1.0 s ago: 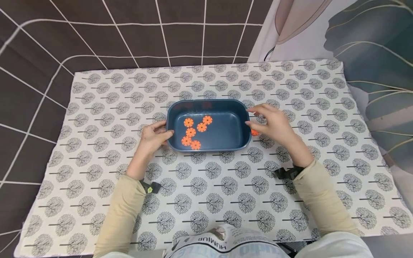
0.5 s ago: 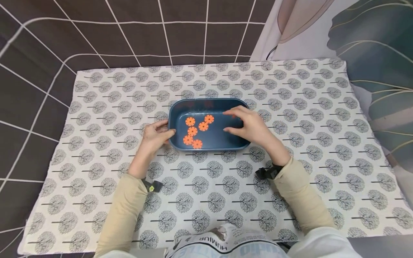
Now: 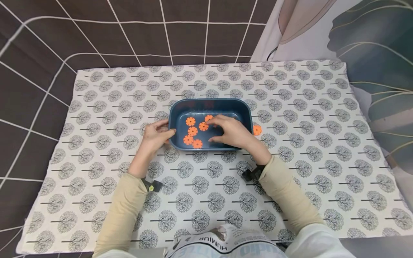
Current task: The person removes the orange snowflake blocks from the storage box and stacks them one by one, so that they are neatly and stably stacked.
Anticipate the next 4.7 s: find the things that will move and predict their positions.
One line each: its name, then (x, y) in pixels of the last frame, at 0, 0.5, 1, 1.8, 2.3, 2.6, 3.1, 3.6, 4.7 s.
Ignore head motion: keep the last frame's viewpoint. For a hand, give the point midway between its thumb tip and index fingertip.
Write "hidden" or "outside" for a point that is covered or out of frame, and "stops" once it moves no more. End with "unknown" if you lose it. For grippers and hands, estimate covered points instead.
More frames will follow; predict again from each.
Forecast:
right hand: (210, 132) (199, 140) (196, 142) stops

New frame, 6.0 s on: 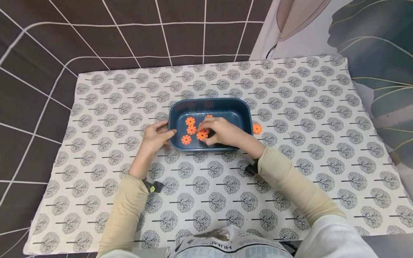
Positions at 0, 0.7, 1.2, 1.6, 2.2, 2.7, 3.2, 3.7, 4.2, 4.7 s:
orange snowflake block: (202, 135) (224, 125) (249, 117) (261, 118) (260, 126) stops
right hand: (202, 137) (224, 127) (251, 119) (264, 120) (262, 127) (260, 128) (259, 129) (259, 129) (259, 129) (262, 118)

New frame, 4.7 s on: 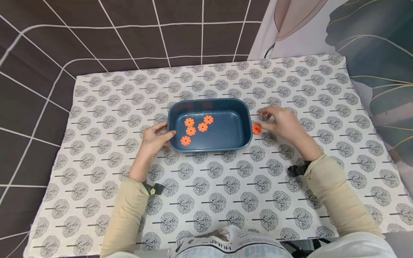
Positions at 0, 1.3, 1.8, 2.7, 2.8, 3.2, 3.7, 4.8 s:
right hand: (261, 117) (234, 104) (221, 111) (208, 119) (208, 120) (208, 122) stops

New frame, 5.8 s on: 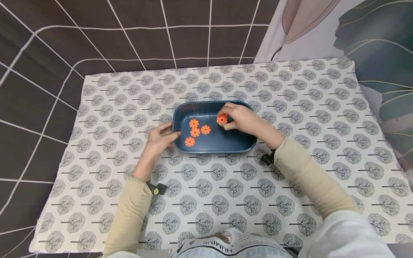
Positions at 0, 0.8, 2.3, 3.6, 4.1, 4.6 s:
orange snowflake block: (222, 120) (247, 118) (262, 130) stops
right hand: (221, 121) (248, 118) (264, 132) (263, 133) (264, 131) (265, 126)

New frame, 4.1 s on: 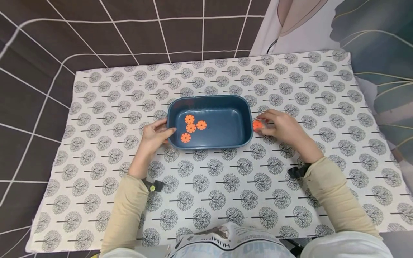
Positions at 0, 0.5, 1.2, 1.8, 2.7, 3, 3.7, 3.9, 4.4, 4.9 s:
right hand: (260, 125) (261, 120) (238, 113) (213, 117) (199, 125) (200, 124) (202, 126) stops

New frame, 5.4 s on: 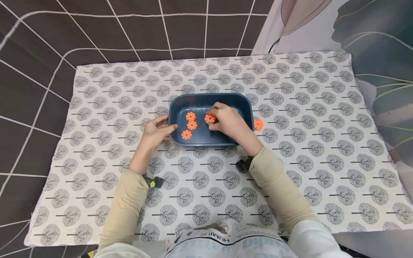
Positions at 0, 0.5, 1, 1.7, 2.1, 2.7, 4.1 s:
orange snowflake block: (210, 119) (234, 114) (255, 111) (262, 118) (259, 122) stops
right hand: (209, 120) (235, 114) (255, 111) (263, 120) (260, 124) (259, 125) (264, 116)

